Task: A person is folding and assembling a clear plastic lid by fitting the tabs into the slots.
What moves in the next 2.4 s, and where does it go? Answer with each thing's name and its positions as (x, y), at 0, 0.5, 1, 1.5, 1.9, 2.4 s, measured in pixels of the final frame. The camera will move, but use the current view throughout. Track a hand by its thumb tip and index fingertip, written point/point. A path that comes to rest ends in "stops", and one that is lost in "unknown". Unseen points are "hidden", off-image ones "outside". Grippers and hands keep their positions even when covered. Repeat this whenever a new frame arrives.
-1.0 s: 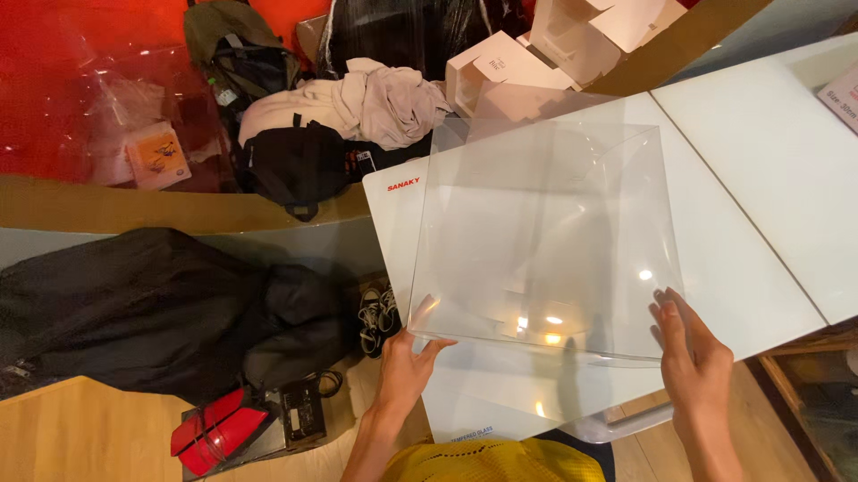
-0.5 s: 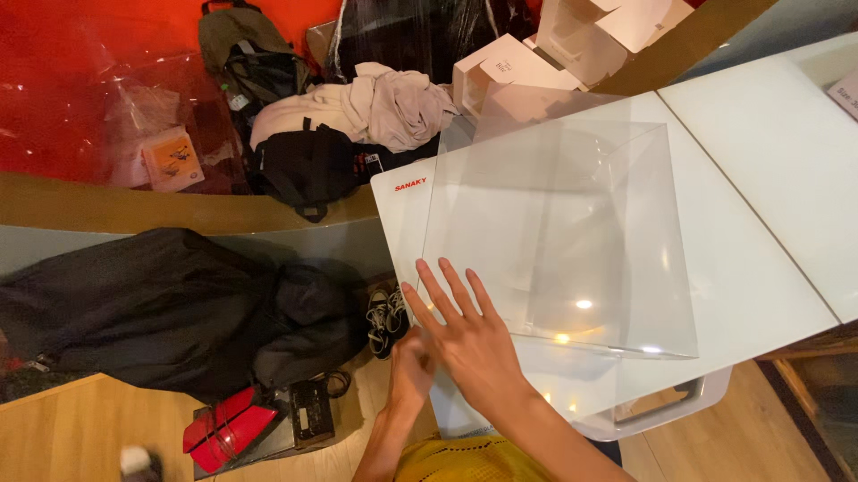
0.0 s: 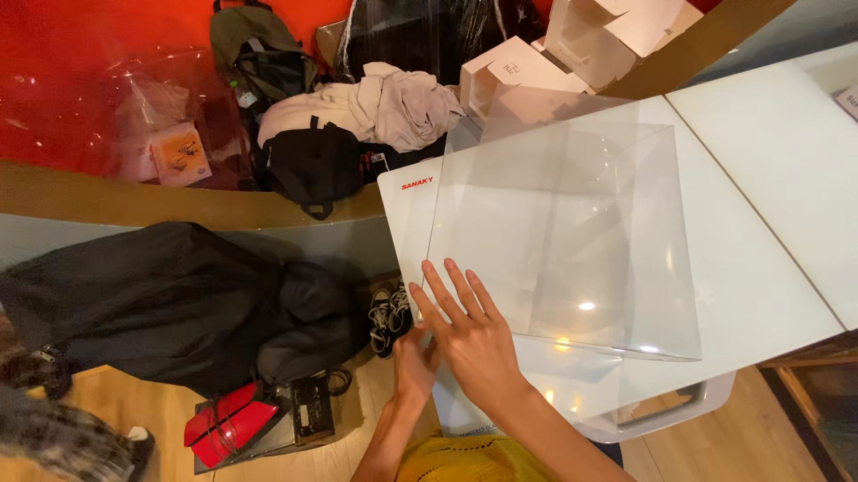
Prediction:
left hand: (435, 337)/(437, 337) (444, 329)/(451, 315) (449, 330)/(456, 326) (444, 330)/(450, 329) (440, 335)/(433, 299) (444, 263)/(431, 238)
right hand: (448, 316)/(414, 282) (478, 320)/(466, 287) (582, 332)/(579, 298) (628, 351)/(632, 296) (648, 347)/(662, 289) (669, 284)/(673, 276)

